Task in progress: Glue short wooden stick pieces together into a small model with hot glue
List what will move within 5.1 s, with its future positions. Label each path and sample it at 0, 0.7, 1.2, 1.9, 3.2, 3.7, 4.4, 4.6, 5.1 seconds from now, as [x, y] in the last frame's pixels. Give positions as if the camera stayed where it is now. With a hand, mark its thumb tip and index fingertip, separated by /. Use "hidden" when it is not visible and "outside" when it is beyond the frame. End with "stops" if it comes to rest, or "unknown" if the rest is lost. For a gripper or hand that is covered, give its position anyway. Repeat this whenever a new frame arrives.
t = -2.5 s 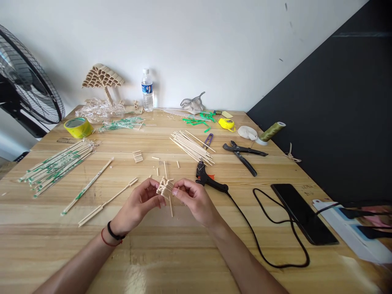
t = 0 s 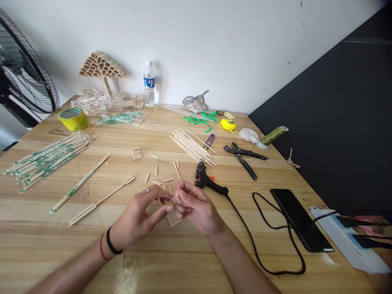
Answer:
small wooden stick model with slatted panel: [173, 216] [173, 216] [173, 216] [173, 216] [165, 201] [160, 192] [161, 190] [162, 192] [161, 197]
left hand: [171, 207]/[173, 204] [167, 200]/[167, 206] [164, 199]/[170, 204] [167, 201]/[164, 208] [166, 208]/[170, 195] [162, 200]/[163, 186] [161, 197]/[162, 184] [160, 198]/[162, 187] [161, 202]/[168, 193]
right hand: [179, 192]/[181, 201] [166, 196]/[167, 201] [166, 196]/[164, 199] [166, 196]/[167, 200] [177, 187]/[179, 199] [168, 196]/[165, 198] [172, 188]/[172, 197] [171, 190]/[170, 195] [171, 193]/[170, 199]

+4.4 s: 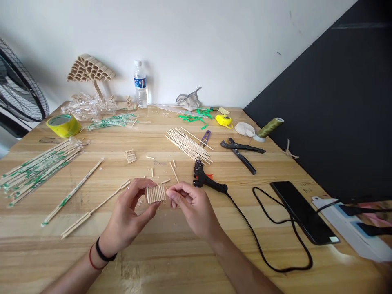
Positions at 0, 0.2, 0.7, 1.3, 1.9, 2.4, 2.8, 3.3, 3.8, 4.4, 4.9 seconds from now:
small wooden stick model with slatted panel: [156, 194] [157, 195] [157, 200] [154, 190] [152, 187] [153, 201] [153, 196] [154, 192] stops
black and orange hot glue gun: [203, 176] [203, 176] [203, 176] [203, 176] [199, 177] [202, 175] [198, 189] [196, 205] [203, 205] [197, 203] [195, 198]
left hand: [156, 200]/[157, 187] [156, 201]/[158, 190] [158, 205]/[164, 195] [156, 196]/[155, 180] [152, 191]/[153, 177] [158, 213]/[155, 194] [157, 207]/[158, 189] [157, 201]/[164, 187] [158, 203]/[164, 189] stops
right hand: [168, 191]/[168, 199] [166, 192]/[166, 197] [167, 196]/[166, 202] [163, 235]/[165, 240] [203, 172]/[203, 179] [206, 182]/[203, 174] [190, 196]/[187, 201] [183, 211]/[187, 217] [188, 210]/[192, 218] [184, 208]/[192, 217] [184, 204]/[193, 213]

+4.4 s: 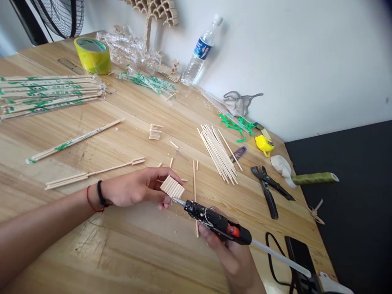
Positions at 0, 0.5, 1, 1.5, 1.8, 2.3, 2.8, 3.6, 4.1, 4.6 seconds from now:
small wooden stick model with slatted panel: [173, 188] [174, 188] [172, 189] [173, 185] [172, 185] [174, 184] [173, 184] [174, 200] [173, 198] [173, 197]
black and orange hot glue gun: [216, 223] [219, 218] [219, 217] [233, 201] [222, 211] [220, 211] [220, 206] [216, 217] [212, 222] [214, 217]
left hand: [174, 203]/[184, 187] [176, 201]/[184, 190] [176, 201]/[182, 188] [177, 198]/[183, 185] [178, 199]/[181, 186] [179, 196]/[180, 188] [179, 198]/[181, 190] [175, 218]/[183, 202] [176, 213]/[185, 199] [176, 212]/[188, 197]
right hand: [200, 222]/[200, 232] [203, 218]/[204, 229] [203, 216]/[202, 227] [233, 207]/[212, 208] [214, 219]/[200, 217] [212, 217]/[199, 220] [212, 213]/[200, 218] [206, 223]/[193, 220] [198, 229]/[191, 230] [203, 221]/[193, 225]

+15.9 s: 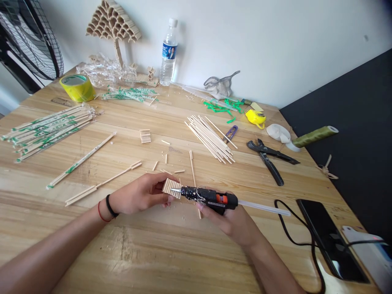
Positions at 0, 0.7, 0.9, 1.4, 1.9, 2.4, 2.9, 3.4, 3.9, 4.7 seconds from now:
right hand: [196, 202]/[200, 208] [195, 204]/[195, 207] [193, 205]/[198, 213] [193, 204]/[193, 208] stops

